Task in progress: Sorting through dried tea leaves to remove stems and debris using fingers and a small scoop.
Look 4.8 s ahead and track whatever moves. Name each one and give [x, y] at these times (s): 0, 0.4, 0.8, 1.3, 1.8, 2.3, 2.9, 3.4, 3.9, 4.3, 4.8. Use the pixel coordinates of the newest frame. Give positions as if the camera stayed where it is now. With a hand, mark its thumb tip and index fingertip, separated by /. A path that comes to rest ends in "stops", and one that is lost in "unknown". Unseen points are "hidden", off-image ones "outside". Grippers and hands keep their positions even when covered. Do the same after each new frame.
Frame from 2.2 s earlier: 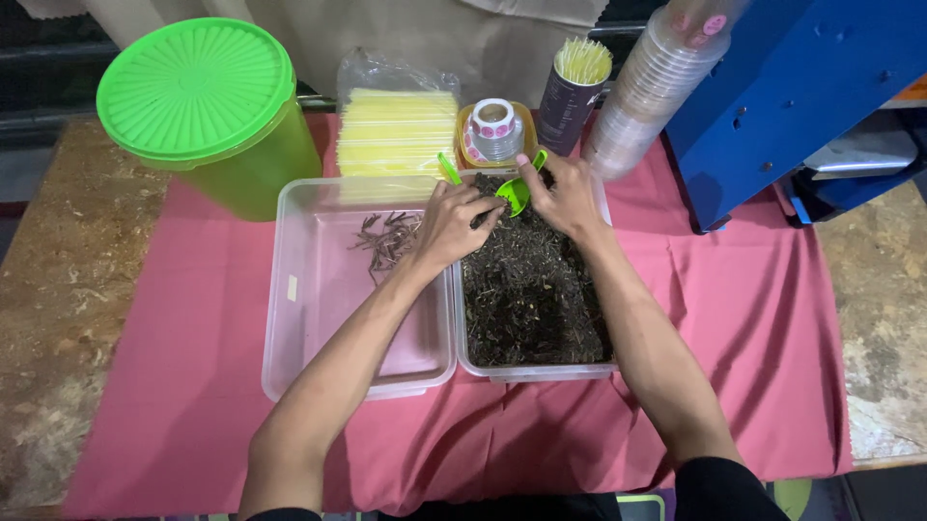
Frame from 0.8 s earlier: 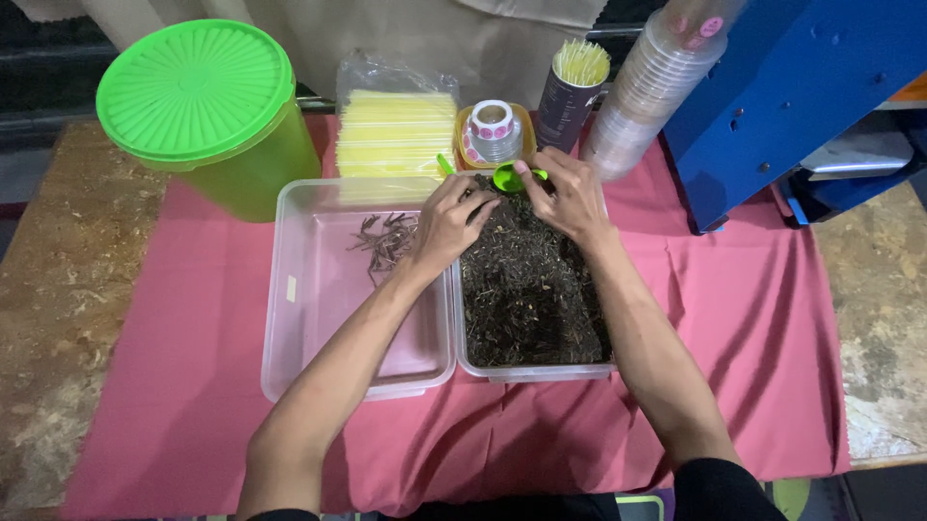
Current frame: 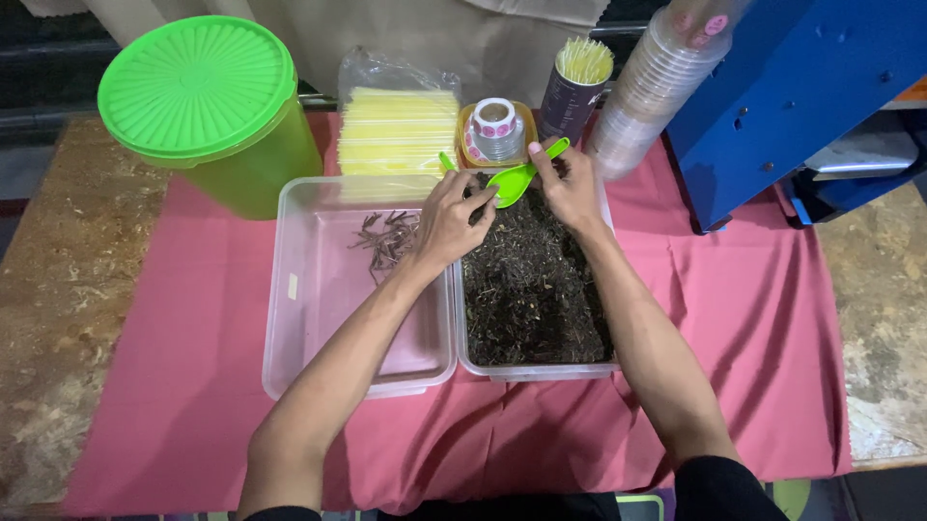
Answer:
left hand: [493, 200]/[496, 195] [493, 208]/[496, 200] [493, 207]/[496, 201] [495, 208]/[495, 204] [496, 205]/[497, 205] [493, 201]/[491, 202] [483, 186]/[485, 182] [412, 191]/[413, 184] [388, 247]/[393, 240] [397, 233]/[400, 224] [467, 194]/[472, 188]
right hand: [535, 144]/[530, 161] [542, 143]/[537, 160] [542, 142]/[536, 160] [542, 142]/[538, 162] [541, 142]/[536, 163] [549, 139]/[543, 157] [550, 137]/[547, 159] [551, 136]/[546, 156] [546, 138]/[543, 158] [554, 135]/[547, 150] [549, 144]/[547, 159]

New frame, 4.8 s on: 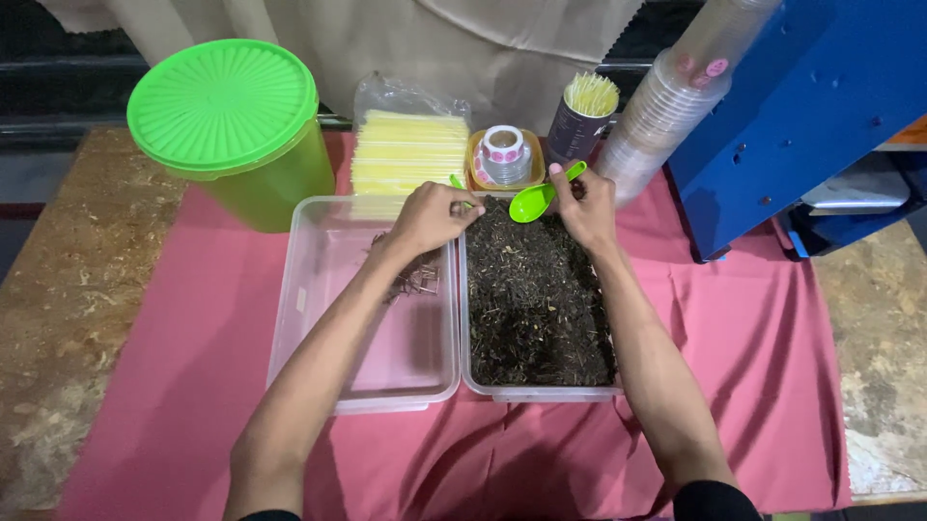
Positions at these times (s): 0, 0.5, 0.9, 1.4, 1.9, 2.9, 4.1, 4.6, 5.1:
green plastic scoop: [537, 198] [573, 197] [554, 198] [513, 189] [512, 199] [525, 213] [494, 220] [520, 233] [513, 233]
left hand: [476, 215]/[481, 209] [491, 222]/[494, 219] [476, 217]/[490, 205] [475, 237]/[479, 221] [489, 242]/[471, 235] [477, 204]/[471, 231] [475, 250]/[456, 237] [475, 253]/[453, 240] [483, 249]/[460, 246]
right hand: [556, 170]/[554, 184] [578, 164]/[590, 178] [565, 167]/[573, 190] [534, 186]/[525, 180] [531, 186]/[519, 193] [551, 186]/[536, 194] [516, 200]/[510, 214] [529, 197]/[542, 217] [520, 193]/[520, 222]

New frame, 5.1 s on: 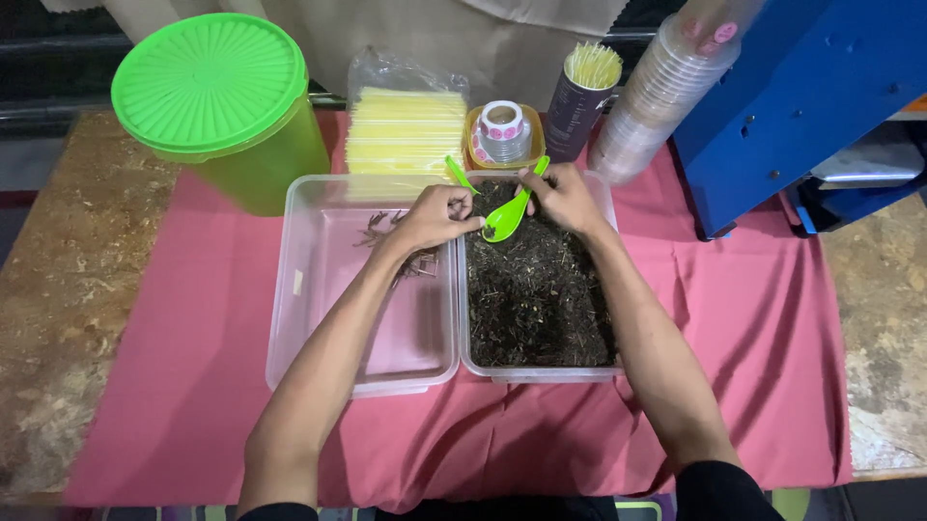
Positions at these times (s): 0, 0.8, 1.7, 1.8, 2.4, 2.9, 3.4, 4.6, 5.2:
green plastic scoop: [511, 213] [515, 172] [514, 175] [514, 176] [508, 182] [515, 182] [517, 178] [520, 182] [513, 188]
left hand: [481, 230]/[458, 226] [478, 191]/[479, 191] [486, 221]/[500, 184] [483, 221]/[499, 191] [489, 214]/[496, 207] [499, 220]/[499, 212] [490, 218]/[491, 209] [491, 212]/[495, 204] [417, 234]/[417, 238]
right hand: [518, 171]/[519, 201] [542, 145]/[532, 166] [540, 148]/[530, 168] [537, 149]/[529, 168] [531, 163]/[533, 180] [537, 163]/[545, 178] [530, 169]/[529, 167] [529, 159]/[533, 167] [523, 163]/[526, 171]

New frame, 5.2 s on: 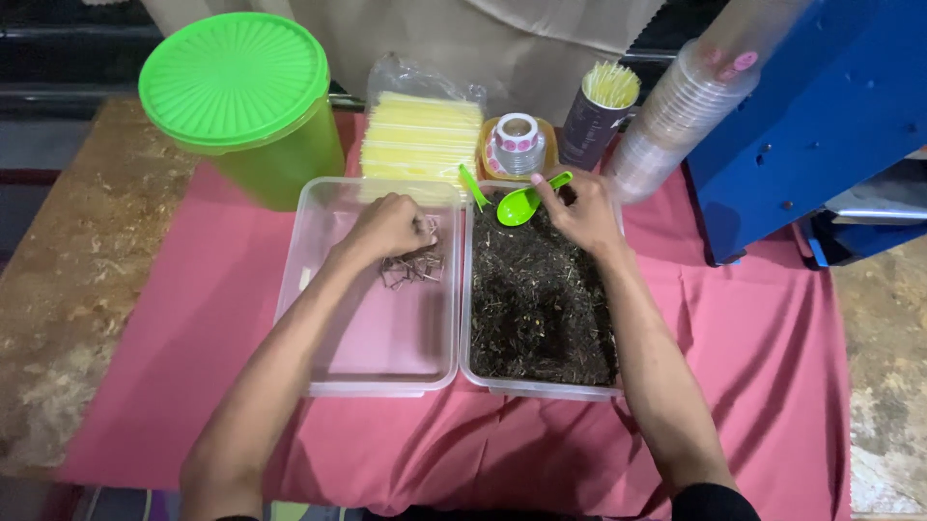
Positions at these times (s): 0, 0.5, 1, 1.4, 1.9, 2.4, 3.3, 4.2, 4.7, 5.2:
green plastic scoop: [524, 203] [529, 201] [533, 202] [532, 193] [535, 210] [586, 202] [593, 223] [545, 235] [547, 217] [540, 225]
left hand: [426, 241]/[425, 244] [426, 251]/[410, 252] [445, 241]/[437, 240] [463, 222]/[455, 223] [506, 233]/[499, 236] [513, 234]/[513, 237] stops
right hand: [535, 179]/[538, 186] [539, 179]/[543, 187] [547, 176]/[554, 193] [545, 163]/[556, 187] [540, 186]/[556, 198] [595, 185]/[606, 190] [591, 234]/[595, 231] [549, 228]/[555, 231] [551, 183]/[566, 209] [537, 181]/[538, 212]

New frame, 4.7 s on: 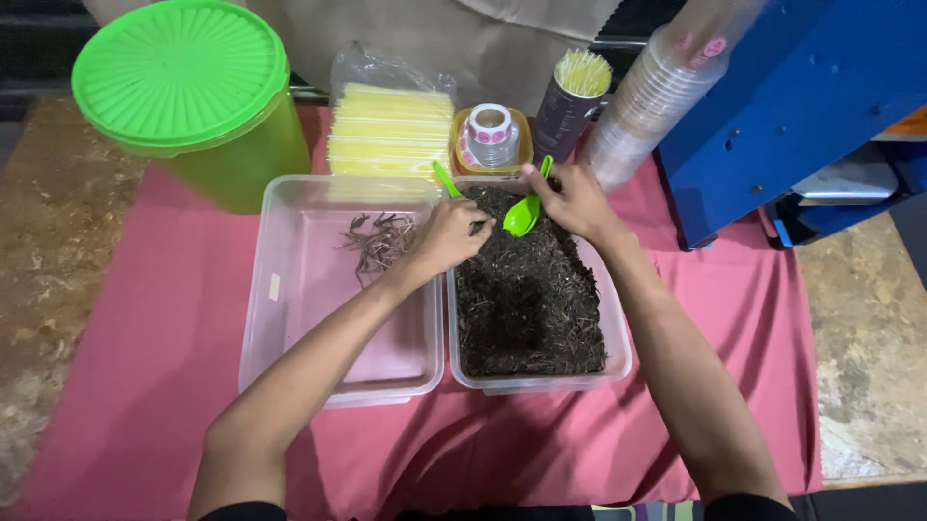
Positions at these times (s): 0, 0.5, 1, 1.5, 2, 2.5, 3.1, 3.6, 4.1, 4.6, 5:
green plastic scoop: [526, 210] [519, 218] [526, 230] [571, 200] [561, 200] [539, 202] [521, 211] [531, 212] [529, 217] [512, 225] [509, 226]
left hand: [492, 227]/[489, 229] [491, 222]/[491, 230] [493, 225]/[491, 226] [490, 227]/[496, 223] [490, 245]/[482, 237] [484, 229]/[487, 220] [486, 227]/[486, 219] [485, 224]/[486, 217] [485, 223]/[488, 215] [470, 204]/[474, 196] [419, 230]/[420, 223]
right hand: [529, 175]/[545, 201] [514, 174]/[516, 205] [521, 190]/[543, 209] [568, 179]/[584, 189] [571, 189]/[576, 192] [553, 162]/[565, 190] [536, 172]/[548, 203] [551, 170]/[550, 200] [541, 173]/[545, 206] [523, 182]/[531, 211] [521, 184]/[526, 210]

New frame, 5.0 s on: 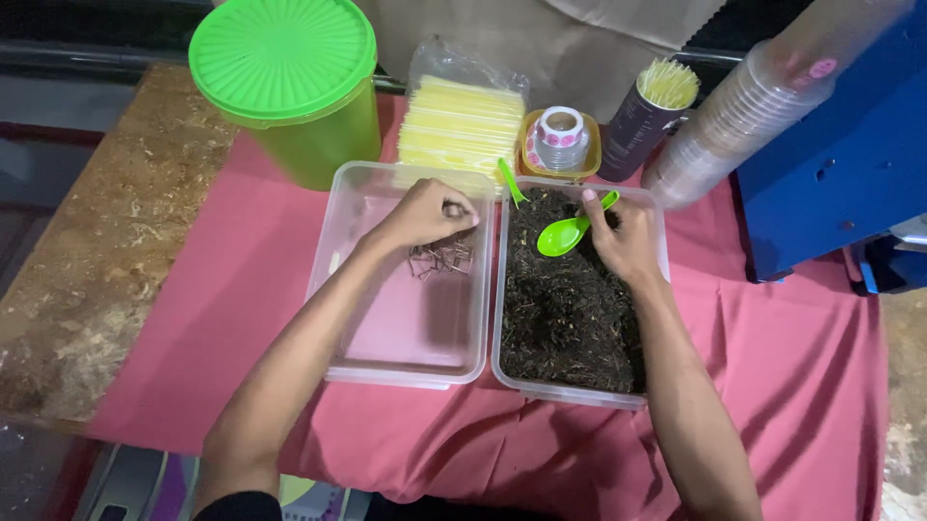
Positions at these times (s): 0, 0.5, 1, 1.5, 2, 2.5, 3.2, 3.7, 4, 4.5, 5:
green plastic scoop: [568, 232] [569, 230] [624, 209] [640, 205] [628, 205] [617, 209] [617, 233] [608, 227] [631, 230] [601, 266] [615, 217]
left hand: [476, 224]/[477, 218] [452, 236]/[454, 236] [488, 202]/[494, 202] [524, 210]/[527, 218] [555, 216]/[560, 216] [558, 221]/[560, 222] [555, 224]/[559, 226] [549, 232]/[557, 226] [552, 237]/[560, 228] [557, 280]/[532, 259] [535, 216]/[513, 230]
right hand: [586, 190]/[588, 217] [587, 190]/[590, 219] [662, 173]/[658, 210] [660, 173]/[668, 207] [645, 187]/[652, 201] [626, 190]/[631, 202] [619, 194]/[628, 220] [612, 198]/[615, 220] [626, 198]/[639, 224] [588, 217]/[600, 241] [614, 189]/[627, 214]

